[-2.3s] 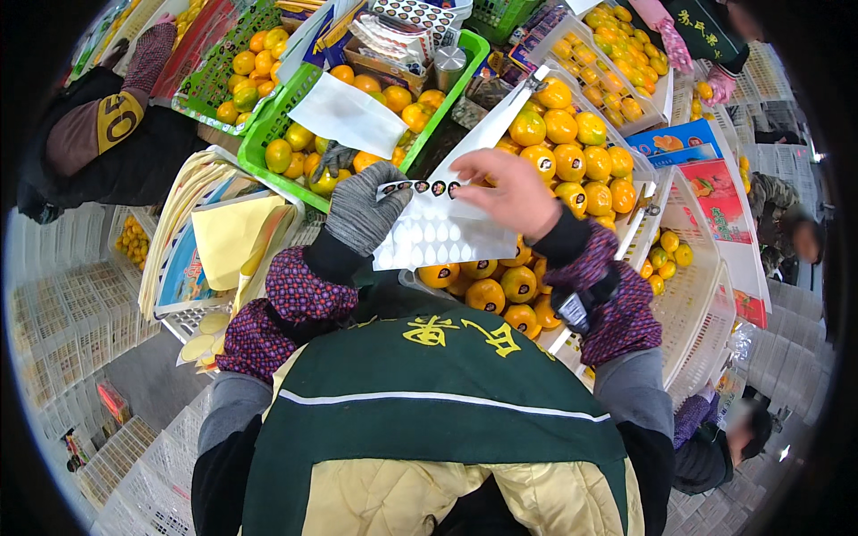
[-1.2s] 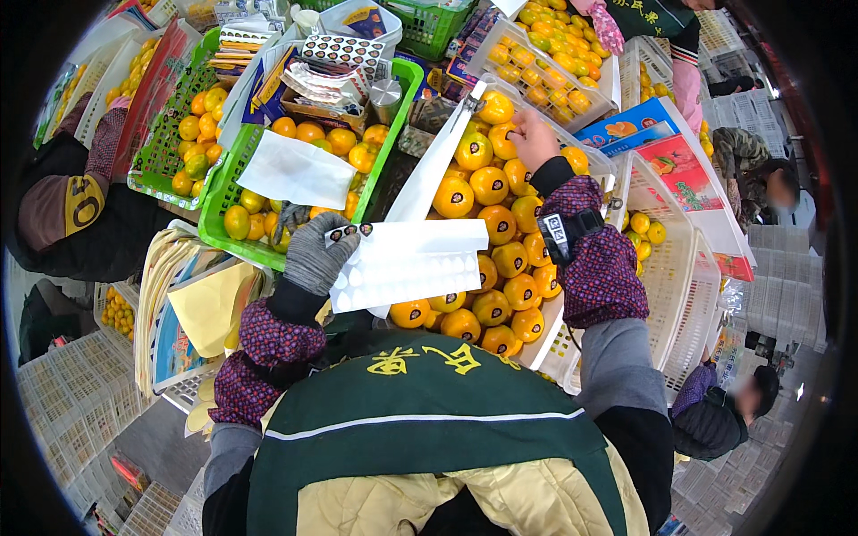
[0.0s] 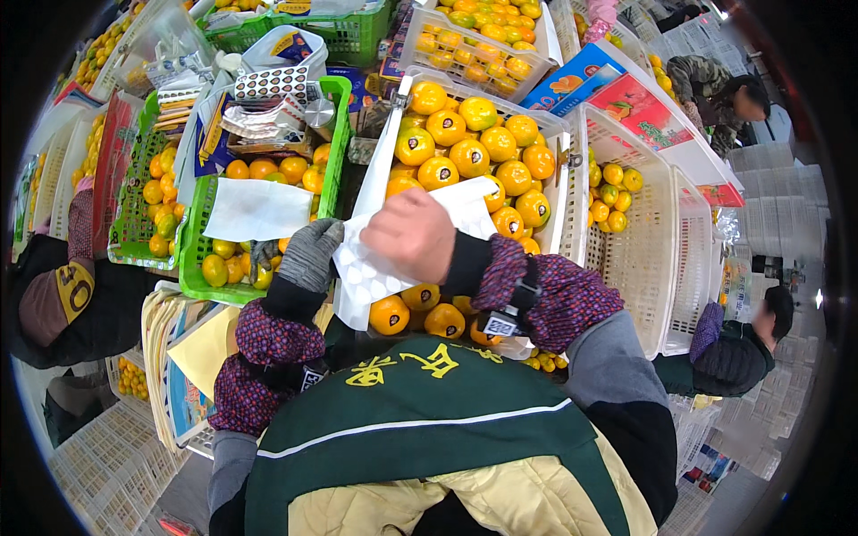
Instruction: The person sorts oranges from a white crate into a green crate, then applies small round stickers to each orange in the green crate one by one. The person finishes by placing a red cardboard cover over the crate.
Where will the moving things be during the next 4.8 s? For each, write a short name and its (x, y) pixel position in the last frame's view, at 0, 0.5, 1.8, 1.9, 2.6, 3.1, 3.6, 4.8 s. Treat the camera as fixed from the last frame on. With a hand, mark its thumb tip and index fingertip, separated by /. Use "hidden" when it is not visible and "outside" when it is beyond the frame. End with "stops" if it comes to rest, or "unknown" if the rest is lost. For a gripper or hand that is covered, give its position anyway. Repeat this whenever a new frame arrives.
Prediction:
white sticker sheet: (395, 255) (404, 261) (412, 285) (413, 285) (435, 269) (473, 284) (497, 259) (497, 280)
left hand: (339, 227)/(345, 226) (335, 236)/(330, 226) (355, 219)/(359, 225) (358, 219)/(362, 224) (346, 237)/(349, 231) (405, 267)/(416, 254) (453, 280)/(440, 229) (428, 272)/(419, 263)
right hand: (387, 233)/(379, 226) (510, 139)/(516, 131) (385, 242)/(385, 234) (389, 242)/(389, 235) (516, 181)/(526, 177) (521, 254)/(499, 249) (550, 269)/(552, 227) (561, 253)/(556, 258)

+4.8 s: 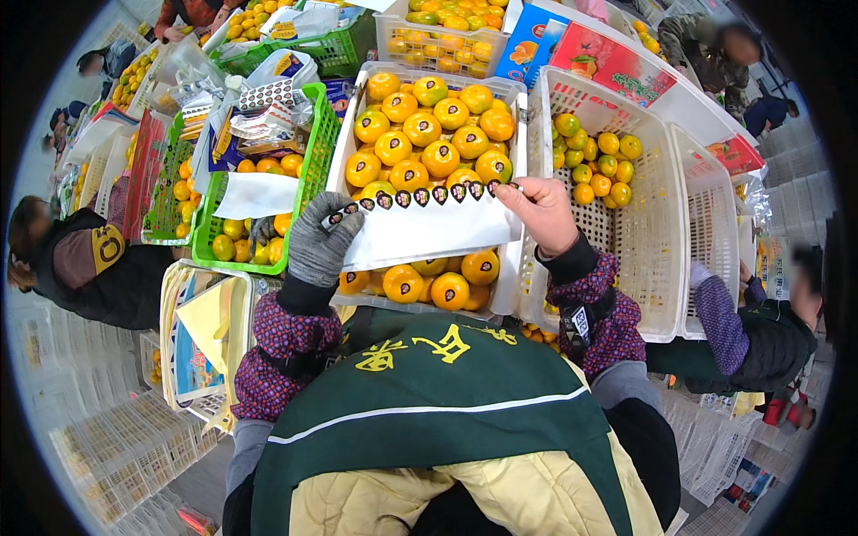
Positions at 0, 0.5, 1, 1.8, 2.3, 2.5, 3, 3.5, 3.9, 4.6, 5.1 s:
white sticker sheet: (426, 222) (386, 194) (371, 191) (361, 186) (339, 164) (313, 152) (316, 165) (267, 147) (283, 149) (277, 113) (277, 113)
metal clip: (354, 88) (354, 88) (354, 88) (354, 88) (354, 88) (354, 88) (354, 88) (354, 88) (354, 88) (357, 81) (295, 112)
metal clip: (528, 121) (528, 121) (528, 121) (528, 121) (528, 121) (528, 121) (528, 121) (528, 121) (528, 121) (560, 111) (575, 133)
left hand: (359, 218)/(350, 210) (352, 211)/(345, 206) (340, 210)/(333, 204) (336, 213)/(329, 206) (331, 199)/(324, 195) (322, 193)/(316, 189) (300, 199)/(293, 198) (261, 184)/(251, 187) (256, 174)/(232, 171) (371, 92)/(350, 96) (289, 106)/(280, 113)
right hand: (496, 191)/(497, 200) (478, 190)/(472, 186) (499, 121)/(509, 119) (490, 95)/(495, 85) (454, 78)/(464, 62) (408, 149)/(405, 139) (399, 119)/(400, 114) (399, 77)/(407, 64) (537, 77)/(555, 86) (559, 100)/(576, 113) (588, 128)/(598, 143)

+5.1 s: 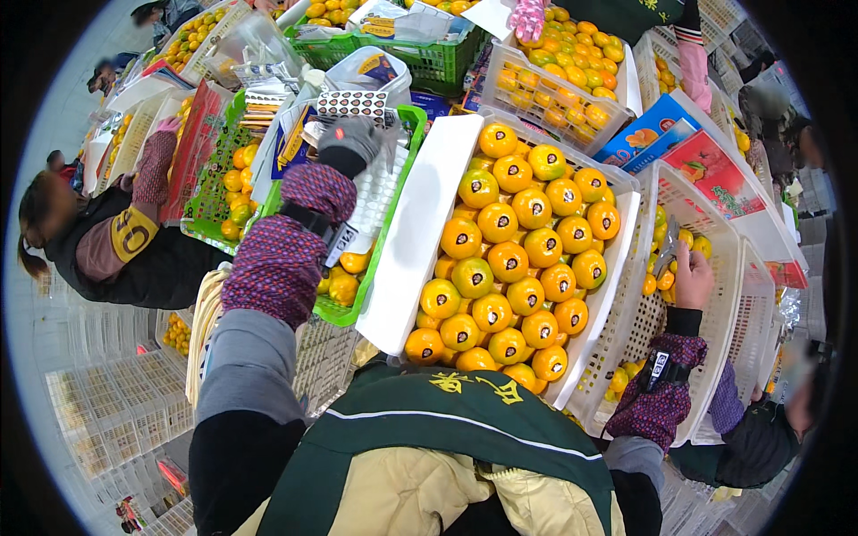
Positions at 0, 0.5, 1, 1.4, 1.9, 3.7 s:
metal clip: (391, 143) (397, 159) (402, 174) (402, 174) (402, 174) hidden
metal clip: (668, 245) (661, 233) (654, 209) stops
white crate of oranges with cardboard liner: (507, 252) (507, 252) (507, 252) (507, 252) (512, 266) (515, 271)
left hand: (381, 130)/(368, 133) (397, 177)/(379, 176) (390, 225)/(383, 167) (352, 377)/(357, 371) (400, 319)/(400, 292) (533, 124)/(528, 110)
right hand: (681, 245)/(683, 259) (667, 217)/(675, 232) (644, 213)/(669, 208) (628, 326)/(631, 326) (554, 419)/(557, 415) (561, 397)/(561, 382)

